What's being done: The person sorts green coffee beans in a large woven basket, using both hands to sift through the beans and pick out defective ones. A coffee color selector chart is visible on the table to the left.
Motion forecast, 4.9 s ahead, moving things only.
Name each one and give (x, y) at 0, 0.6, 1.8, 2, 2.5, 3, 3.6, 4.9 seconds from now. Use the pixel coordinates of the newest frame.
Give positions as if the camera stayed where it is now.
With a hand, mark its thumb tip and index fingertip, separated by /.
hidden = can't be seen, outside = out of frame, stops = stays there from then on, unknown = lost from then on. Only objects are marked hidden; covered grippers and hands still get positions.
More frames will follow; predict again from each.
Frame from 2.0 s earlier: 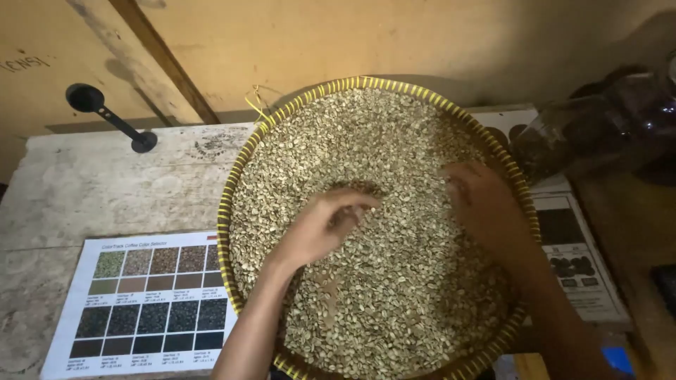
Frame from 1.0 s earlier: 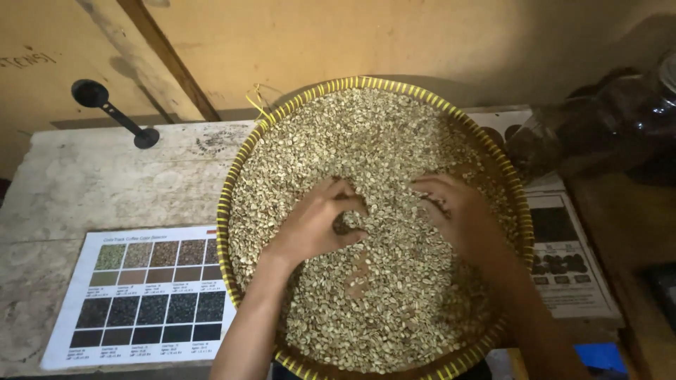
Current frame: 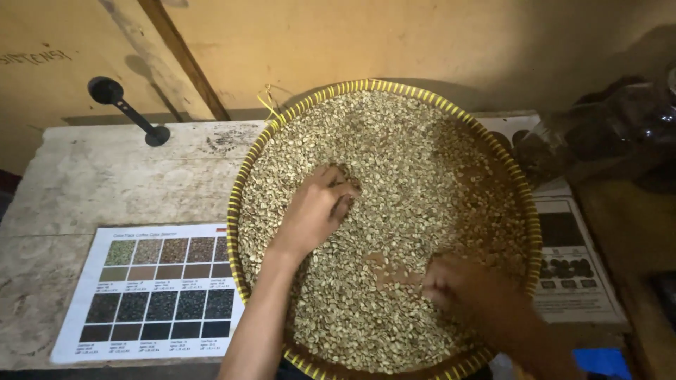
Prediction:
small handful of green coffee beans: hidden hidden hidden hidden (392, 210) (409, 190) (406, 196) (406, 210)
left hand: (346, 202)/(357, 200) (324, 186)/(340, 181) (354, 199)/(367, 198) (365, 215)/(374, 193) (370, 214)/(391, 197) (374, 202)/(390, 181) (386, 203)/(389, 198) (394, 212)/(402, 205)
right hand: (429, 296)/(436, 301) (330, 372)/(300, 327) (420, 176)/(424, 173) (407, 184)/(401, 182) (399, 228)/(388, 198) (422, 165)/(406, 168) (418, 159)/(395, 163) (404, 166)/(380, 179)

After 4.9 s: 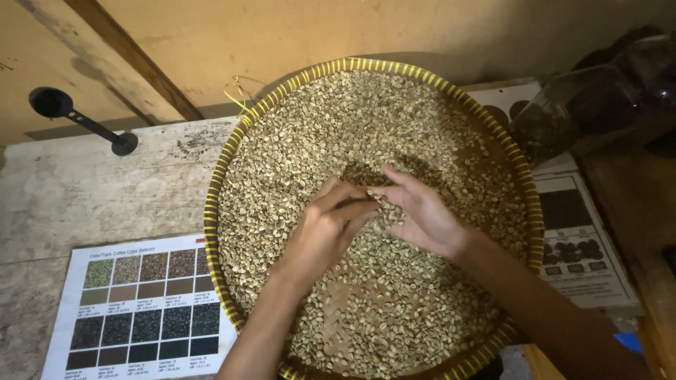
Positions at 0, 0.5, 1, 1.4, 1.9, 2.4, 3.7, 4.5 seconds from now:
left hand: (373, 216)/(381, 208) (362, 212)/(370, 205) (352, 200)/(356, 199) (355, 203)/(360, 197) (374, 210)/(381, 182) (364, 219)/(368, 191) (342, 202)/(345, 202) (338, 205)/(342, 206)
right hand: (378, 167)/(358, 177) (379, 161)/(356, 172) (365, 201)/(356, 192) (371, 200)/(367, 197) (378, 177)/(356, 186) (625, 39)/(599, 55) (401, 189)/(407, 178) (400, 176)/(403, 170)

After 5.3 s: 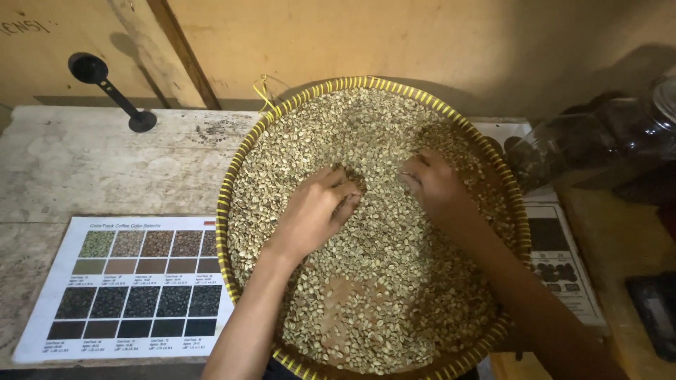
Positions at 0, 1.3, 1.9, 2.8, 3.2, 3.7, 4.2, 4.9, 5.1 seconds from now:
large handful of green coffee beans: hidden hidden hidden (389, 196) (381, 187) (369, 183) (366, 172) (361, 185) (359, 183)
left hand: (355, 204)/(357, 206) (368, 215)/(366, 203) (364, 221)/(373, 206) (338, 179)/(362, 160) (339, 169)/(379, 140) (332, 146)/(370, 132) (329, 145)/(383, 125) (315, 146)/(386, 124) (315, 147)/(383, 123)
right hand: (400, 176)/(399, 172) (539, 126)/(525, 128) (448, 178)/(452, 158) (411, 182)/(427, 164) (463, 151)/(425, 147) (409, 172)/(412, 168) (345, 268)/(333, 215) (381, 220)/(381, 206) (368, 236)/(366, 223)

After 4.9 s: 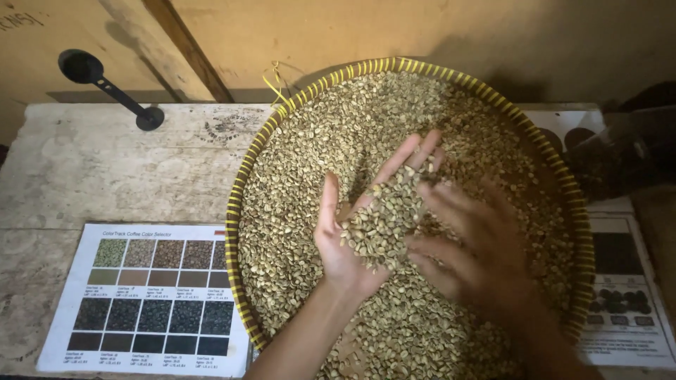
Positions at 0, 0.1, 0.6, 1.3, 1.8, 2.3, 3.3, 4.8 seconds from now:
large handful of green coffee beans: (384, 218) (382, 217) (383, 216) (382, 216) (384, 219) (381, 221) (371, 230) (370, 239)
left hand: (328, 172)/(419, 137) (327, 174)/(416, 137) (327, 174)/(419, 138) (322, 173)/(415, 135) (328, 173)/(422, 135) (327, 173)/(420, 139) (323, 181)/(418, 150) (333, 180)/(429, 157)
right hand: (409, 248)/(410, 234) (392, 267)/(391, 257) (392, 258)/(397, 252) outside (433, 205)/(442, 191) (428, 213)/(438, 202) outside (415, 267)/(401, 207)

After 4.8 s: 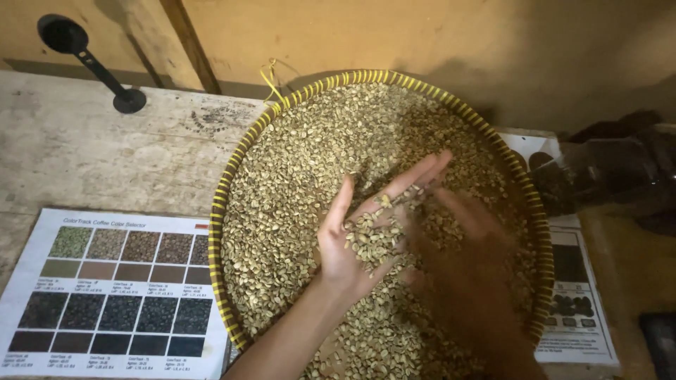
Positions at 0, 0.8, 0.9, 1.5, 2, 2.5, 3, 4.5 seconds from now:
left hand: (348, 173)/(436, 159) (367, 170)/(413, 228) (365, 172)/(395, 220) (354, 175)/(421, 153) (428, 206)/(438, 193) (347, 250)/(386, 230) (327, 281)/(306, 194) (423, 363)/(448, 291)
right hand: (402, 266)/(399, 206) (395, 278)/(400, 215) (389, 282)/(386, 221) (409, 277)/(420, 216) (437, 268)/(448, 212) (408, 323)/(416, 273) (436, 243)/(431, 197) (455, 242)/(449, 213)

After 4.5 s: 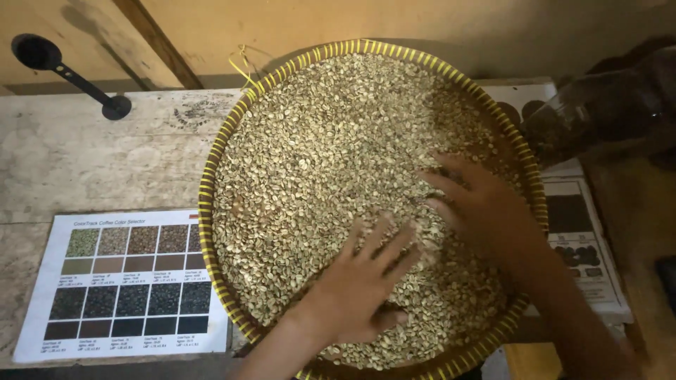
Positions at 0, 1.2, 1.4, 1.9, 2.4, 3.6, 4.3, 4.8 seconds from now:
left hand: (409, 322)/(427, 251) (316, 207)/(317, 190) (316, 207)/(319, 192) (317, 209)/(321, 193) (314, 209)/(319, 193) stops
right hand: (436, 203)/(425, 174) (380, 209)/(384, 201) (404, 193)/(404, 196) (384, 227)/(384, 237) (400, 203)/(402, 228) (369, 215)/(369, 220) (361, 222)/(362, 219) (380, 202)/(379, 213)

